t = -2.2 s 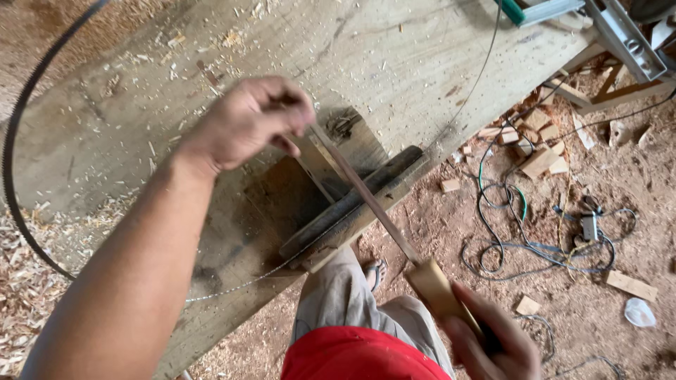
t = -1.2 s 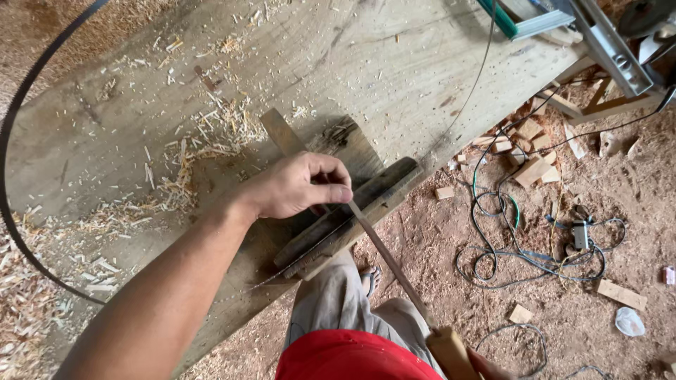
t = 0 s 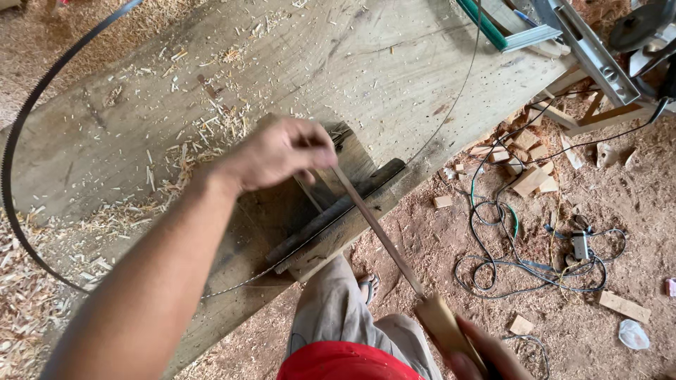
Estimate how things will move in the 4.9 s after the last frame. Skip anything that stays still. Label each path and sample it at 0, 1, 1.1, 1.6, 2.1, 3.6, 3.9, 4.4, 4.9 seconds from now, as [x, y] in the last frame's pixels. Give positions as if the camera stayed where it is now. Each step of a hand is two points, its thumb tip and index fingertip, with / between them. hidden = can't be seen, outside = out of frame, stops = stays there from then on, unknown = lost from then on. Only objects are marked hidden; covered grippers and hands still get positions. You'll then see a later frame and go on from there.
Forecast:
metal file with wooden handle: [407, 272] [396, 264] [374, 230] [416, 296] [403, 248] [421, 259] [407, 266] [433, 285] [382, 207]
left hand: [326, 159]/[325, 164] [327, 161]/[326, 166] [300, 121]/[301, 127] [346, 190]/[343, 191] [321, 135]/[324, 138] [342, 142]/[340, 149] [339, 163]/[336, 165] [354, 173]/[350, 173] [310, 101]/[306, 106]
right hand: [450, 341]/[459, 306] [438, 324]/[444, 293] [415, 302]/[418, 272] [450, 342]/[457, 310] [452, 330]/[460, 297] [467, 332]/[474, 299] [451, 326]/[457, 296] [474, 343]/[480, 314] [432, 295]/[438, 266]

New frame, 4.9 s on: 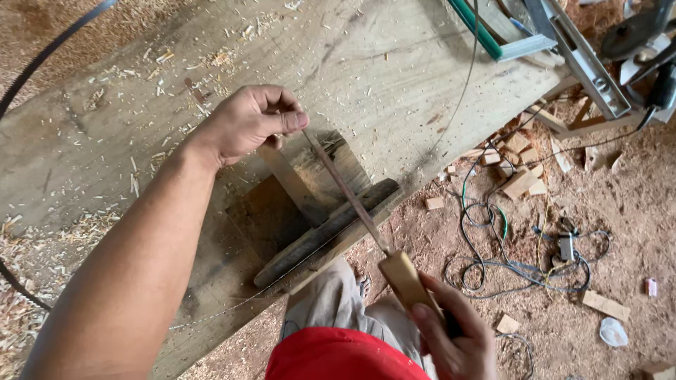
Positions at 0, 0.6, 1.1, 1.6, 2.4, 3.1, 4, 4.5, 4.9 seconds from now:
metal file with wooden handle: [374, 232] [405, 274] [425, 314] [402, 265] [413, 281] [407, 263] [429, 308] [399, 243] [396, 259]
left hand: [302, 126]/[298, 130] [335, 173]/[328, 176] [354, 212]/[344, 209] [321, 151]/[319, 155] [337, 171]/[330, 172] [326, 145]/[323, 150] [363, 203]/[354, 200] [322, 125]/[318, 131] [328, 154]/[323, 159]
right hand: [424, 320]/[430, 289] [447, 340]/[451, 313] [450, 350]/[455, 321] [453, 338]/[457, 304] [456, 343]/[463, 310] [456, 342]/[460, 308] [478, 362]/[480, 335] [453, 325]/[456, 297] [444, 338]/[449, 312]

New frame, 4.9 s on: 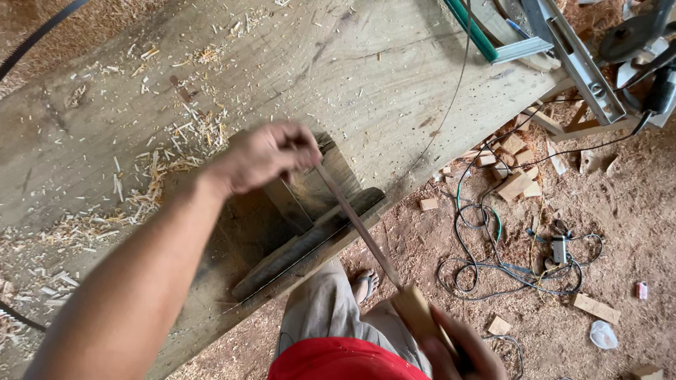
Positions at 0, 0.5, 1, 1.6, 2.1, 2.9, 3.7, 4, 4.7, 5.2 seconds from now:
metal file with wooden handle: [387, 266] [428, 318] [388, 244] [374, 231] [405, 275] [372, 228] [382, 223] [435, 306] [440, 295] [392, 228]
left hand: [316, 160]/[312, 164] [357, 205]/[350, 201] [305, 126]/[303, 133] [302, 111]/[302, 114] [334, 163]/[330, 165] [299, 112]/[299, 118] [306, 105]/[305, 110] [358, 199]/[351, 197] [362, 182]/[354, 184] [313, 111]/[312, 115]
right hand: [434, 344]/[440, 318] [460, 363]/[466, 332] [439, 325]/[444, 297] [416, 315]/[423, 287] [440, 324]/[449, 296] [413, 301]/[419, 274] [429, 305]/[434, 274] [475, 352]/[479, 321] [473, 355]/[481, 327] [439, 309]/[443, 281]

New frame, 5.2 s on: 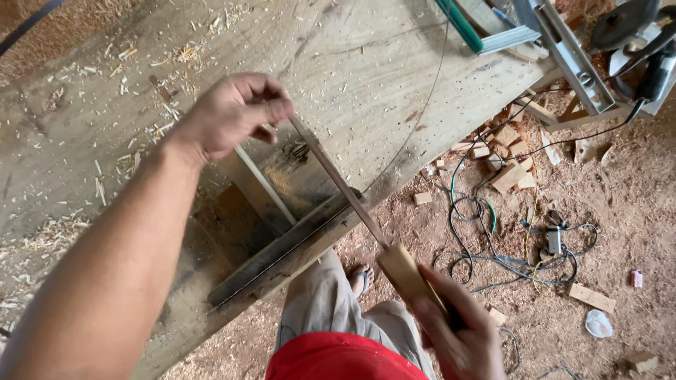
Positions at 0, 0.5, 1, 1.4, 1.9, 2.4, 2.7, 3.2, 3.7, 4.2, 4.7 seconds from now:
metal file with wooden handle: [373, 228] [382, 248] [420, 295] [371, 212] [398, 263] [427, 283] [384, 235] [426, 291] [369, 181] [479, 168] [405, 87]
left hand: [287, 112]/[287, 116] [305, 135]/[302, 139] [345, 190]/[339, 186] [285, 98]/[285, 101] [321, 157]/[316, 162] [349, 175]/[343, 176] [308, 124]/[306, 129] [352, 184]/[347, 184] [276, 38]/[274, 48] [182, 98]/[186, 101] [185, 289]/[175, 281]
right hand: [423, 308]/[428, 279] [420, 314]/[428, 285] [474, 348]/[477, 324] [425, 300]/[429, 270] [445, 324]/[449, 295] [467, 346]/[474, 316] [429, 309]/[436, 281] [472, 347]/[477, 318] [421, 258]/[426, 231] [471, 220]/[494, 202] [425, 132]/[436, 102]

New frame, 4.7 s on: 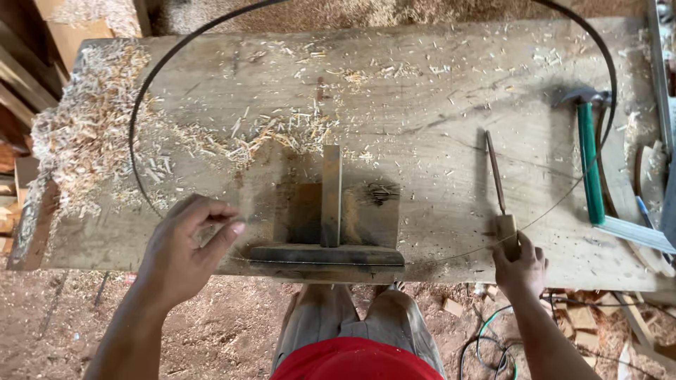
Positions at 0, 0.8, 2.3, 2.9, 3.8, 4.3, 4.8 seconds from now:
metal file with wooden handle: [501, 201] [498, 203] [498, 203] [498, 203] [520, 349] [316, 335] [258, 370]
left hand: [241, 228]/[238, 218] [227, 260]/[223, 243] [119, 227]/[116, 211] [195, 277]/[174, 265] [179, 127]/[176, 114] [268, 221]/[282, 210] [267, 242]/[275, 234]
right hand: [493, 249]/[521, 232] [539, 233]/[549, 227] [416, 259]/[421, 243] [504, 248]/[535, 235] [480, 371]/outside outside outside

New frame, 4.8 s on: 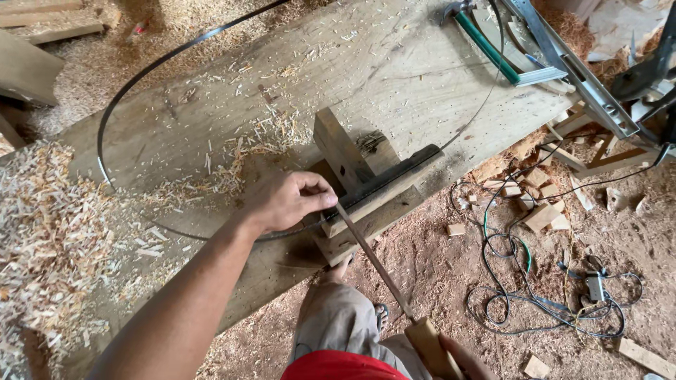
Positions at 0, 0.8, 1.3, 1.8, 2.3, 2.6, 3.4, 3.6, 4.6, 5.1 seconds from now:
metal file with wooden handle: [399, 299] [385, 267] [351, 226] [373, 256] [392, 289] [356, 226] [350, 197] [394, 262] [370, 226] [398, 277]
left hand: [333, 202]/[331, 200] [331, 183]/[327, 185] [303, 141]/[300, 145] [327, 171]/[321, 174] [339, 203]/[330, 202] [308, 136]/[304, 140] [306, 116]/[304, 117] [338, 176]/[332, 176] [319, 142]/[316, 146] [349, 196]/[341, 196]
right hand: [435, 366]/[446, 332] [416, 333]/[431, 298] [392, 320]/[407, 287] [397, 333]/[410, 299] [431, 359]/[443, 325] [387, 307]/[401, 275] [380, 285]/[394, 254] [425, 342]/[440, 308] [398, 313]/[414, 280] [427, 354]/[442, 322]

